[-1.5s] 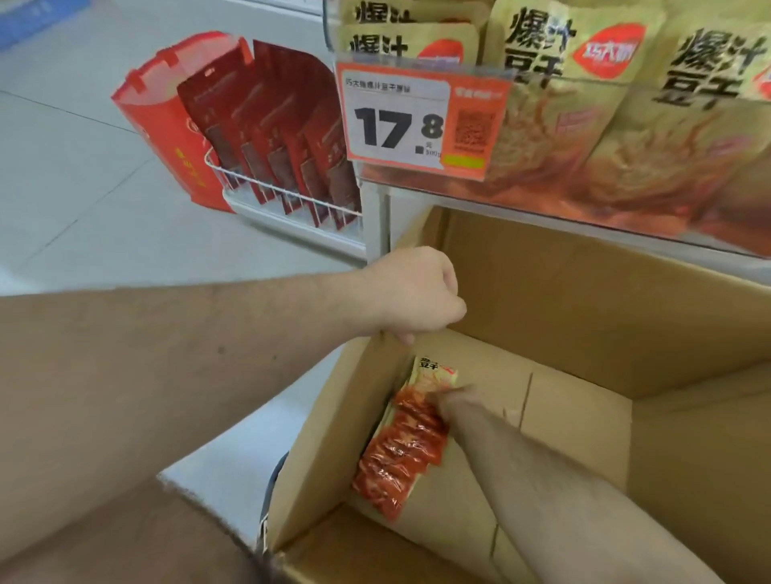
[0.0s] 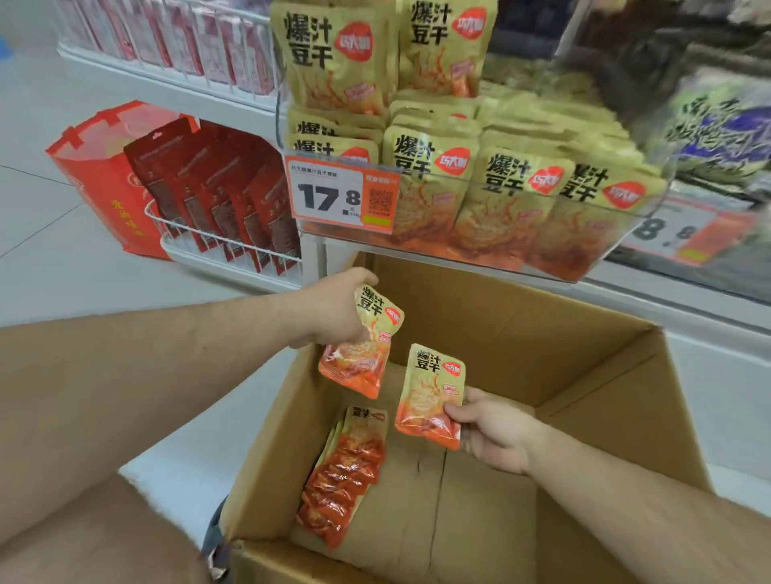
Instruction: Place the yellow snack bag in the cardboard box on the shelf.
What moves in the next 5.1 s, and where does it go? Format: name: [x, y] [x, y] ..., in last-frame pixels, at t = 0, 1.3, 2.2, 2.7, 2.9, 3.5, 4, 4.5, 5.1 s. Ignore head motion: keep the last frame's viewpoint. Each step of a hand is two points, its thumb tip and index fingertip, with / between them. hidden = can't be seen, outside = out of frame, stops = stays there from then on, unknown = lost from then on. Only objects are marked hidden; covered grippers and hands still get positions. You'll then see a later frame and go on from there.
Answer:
yellow snack bag: [363, 342] hidden outside outside outside hidden hidden hidden hidden
yellow snack bag: [431, 395] [528, 255] [530, 17] [495, 36] [478, 41] [450, 60] [446, 65] [442, 60] [442, 60]
left hand: [362, 338]/[376, 278] [522, 265]/[505, 129] [482, 191]/[470, 101] [477, 210]/[455, 138] [475, 208]/[453, 136] [479, 199]/[460, 120] [483, 190]/[469, 105] [418, 280]/[426, 266] [369, 335]/[381, 330]
right hand: [440, 409]/[426, 395] [529, 268]/[521, 245] [519, 34]/outside [488, 51]/[492, 8] [465, 57]/[471, 17] [439, 85]/[444, 69] [433, 94]/[443, 79] [451, 202]/[464, 210] [344, 451]/[372, 456]

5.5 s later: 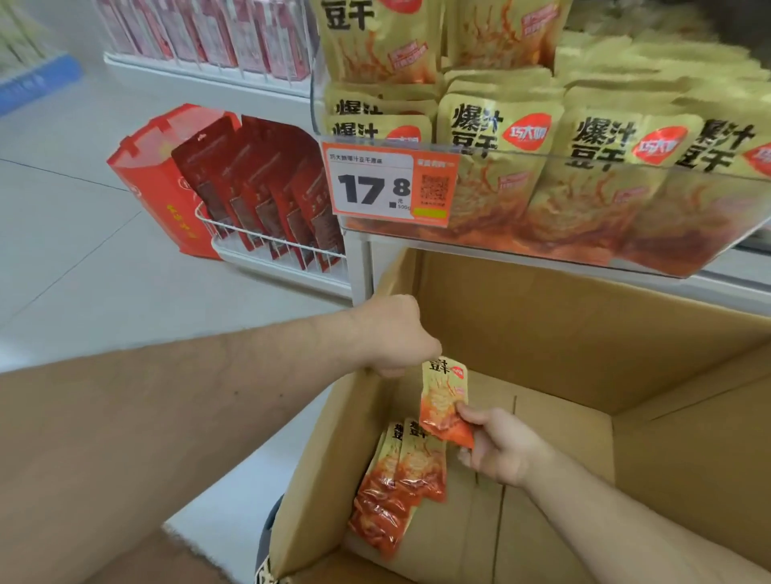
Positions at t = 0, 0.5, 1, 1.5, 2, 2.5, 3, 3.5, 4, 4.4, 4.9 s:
yellow snack bag: [446, 401] [410, 366] [415, 356] [435, 373] hidden hidden hidden hidden hidden hidden hidden
yellow snack bag: [422, 458] [422, 461] [465, 409] [500, 361] [539, 315] [597, 268] [747, 96] outside outside outside [515, 17]
left hand: [434, 348]/[415, 331] [419, 361]/[420, 297] [418, 356]/[412, 292] [446, 365]/[482, 293] [523, 304]/[526, 229] [576, 248]/[606, 156] [575, 140]/[604, 3] [483, 208]/[512, 105] [476, 226]/[511, 113] [475, 219]/[504, 100] [478, 217]/[502, 104]
right hand: [447, 408]/[438, 406] [409, 441]/[427, 448] [476, 413]/[481, 417] [522, 351]/[520, 361] [563, 293]/[564, 293] [586, 287]/[588, 226] [713, 149]/[739, 92] outside [553, 28]/outside [511, 43]/[523, 6] [503, 59]/[534, 62]

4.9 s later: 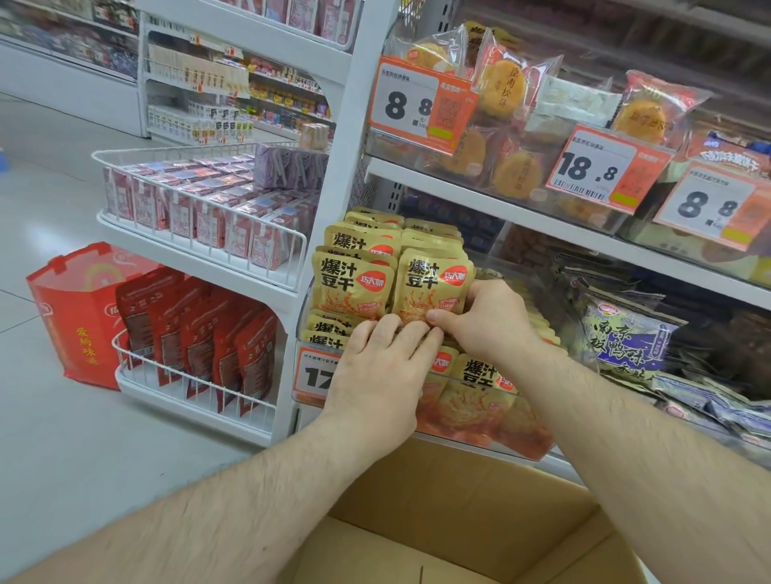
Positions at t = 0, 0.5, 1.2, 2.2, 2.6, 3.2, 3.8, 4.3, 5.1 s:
yellow snack bag: outside outside outside [336, 527] [337, 528] outside [497, 404] [610, 246] hidden
yellow snack bag: hidden hidden hidden outside outside [408, 516] [516, 404] [584, 316] [581, 267]
left hand: [405, 405]/[423, 335] [389, 435]/[408, 422] [340, 513]/[362, 499] [336, 515]/[340, 439] [339, 517]/[337, 433] [401, 528]/[403, 429] [486, 411]/[465, 313] [422, 402]/[444, 350] [535, 326]/[492, 288]
right hand: [424, 308]/[441, 311] [456, 355]/[475, 337] outside outside outside [425, 513]/[425, 519] [500, 414]/[501, 389] [578, 319]/[589, 304] [570, 278]/[580, 260]

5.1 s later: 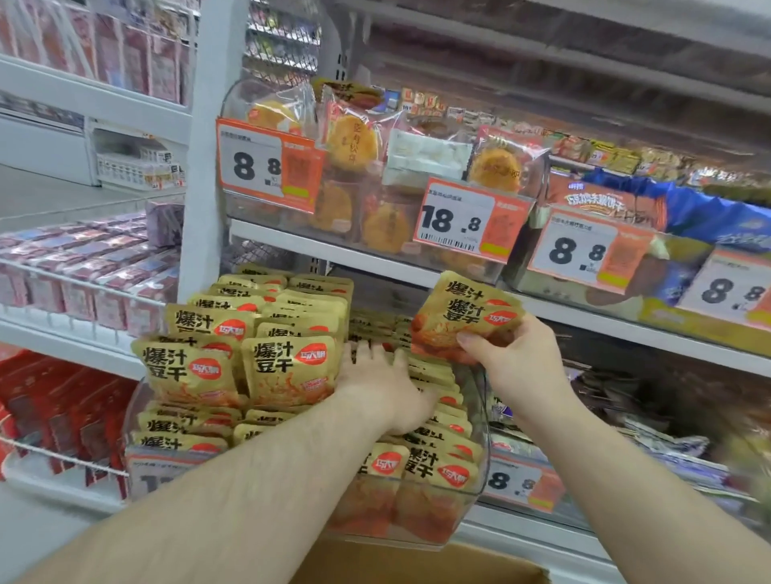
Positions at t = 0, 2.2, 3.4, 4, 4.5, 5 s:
yellow snack bag: [465, 321] [381, 327] hidden hidden hidden [381, 320]
left hand: [433, 385]/[396, 342] [424, 426]/[400, 408] outside outside outside outside
right hand: [456, 334]/[463, 314] [400, 342]/[424, 326] outside outside outside outside

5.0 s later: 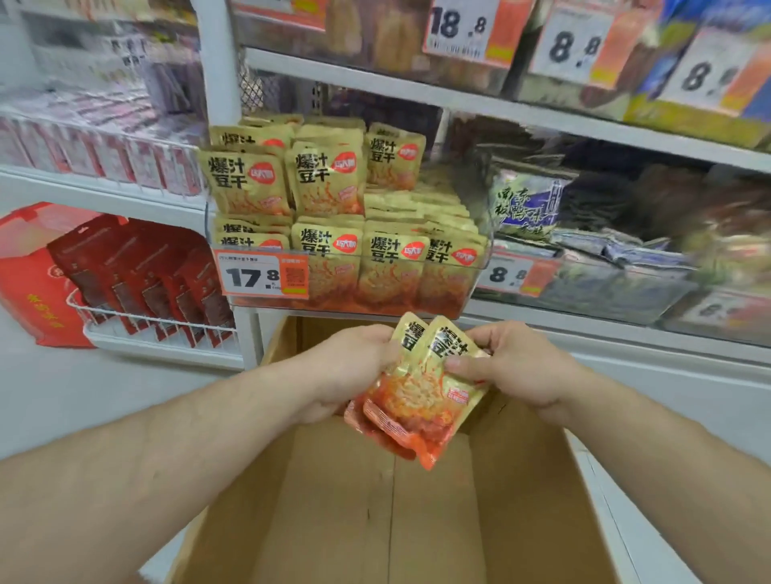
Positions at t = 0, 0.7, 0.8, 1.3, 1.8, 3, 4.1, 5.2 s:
yellow snack bag: [428, 393] [460, 344] [465, 334] [535, 151] [477, 137] [400, 160] [392, 171] [389, 152]
left hand: [401, 350]/[421, 357] [442, 351]/[452, 307] [448, 339]/[459, 295] [449, 265]/[436, 197] [449, 277]/[422, 192] [439, 272]/[420, 203] [437, 272]/[418, 202] [411, 209]/[409, 192]
right hand: [438, 373]/[439, 369] [450, 350]/[445, 344] [456, 340]/[450, 337] [523, 181]/[527, 161] [476, 166]/[477, 147] [402, 181]/[401, 172] [391, 192]/[399, 192] [400, 150]/[401, 109]

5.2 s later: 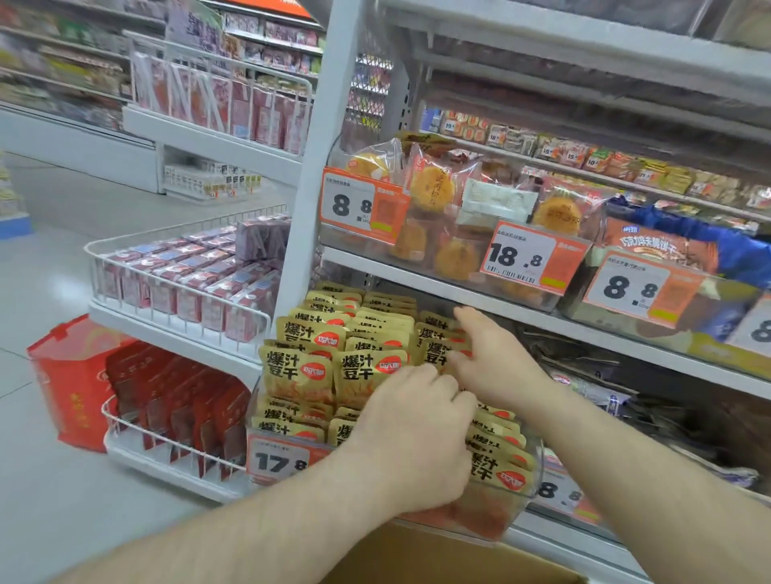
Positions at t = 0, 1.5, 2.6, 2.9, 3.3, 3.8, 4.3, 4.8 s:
left hand: [457, 438]/[456, 409] [388, 308]/[370, 295] [470, 479]/[462, 387] [478, 489]/[460, 377] [481, 479]/[454, 380] [406, 507]/[423, 447] [331, 487]/[332, 413] [313, 465]/[314, 406]
right hand: [449, 349]/[454, 306] [392, 299]/[400, 314] [476, 386]/[470, 390] [450, 384]/[454, 397] [480, 449]/[481, 381] [440, 489]/[460, 386] [379, 468]/[429, 385] [366, 461]/[364, 413]

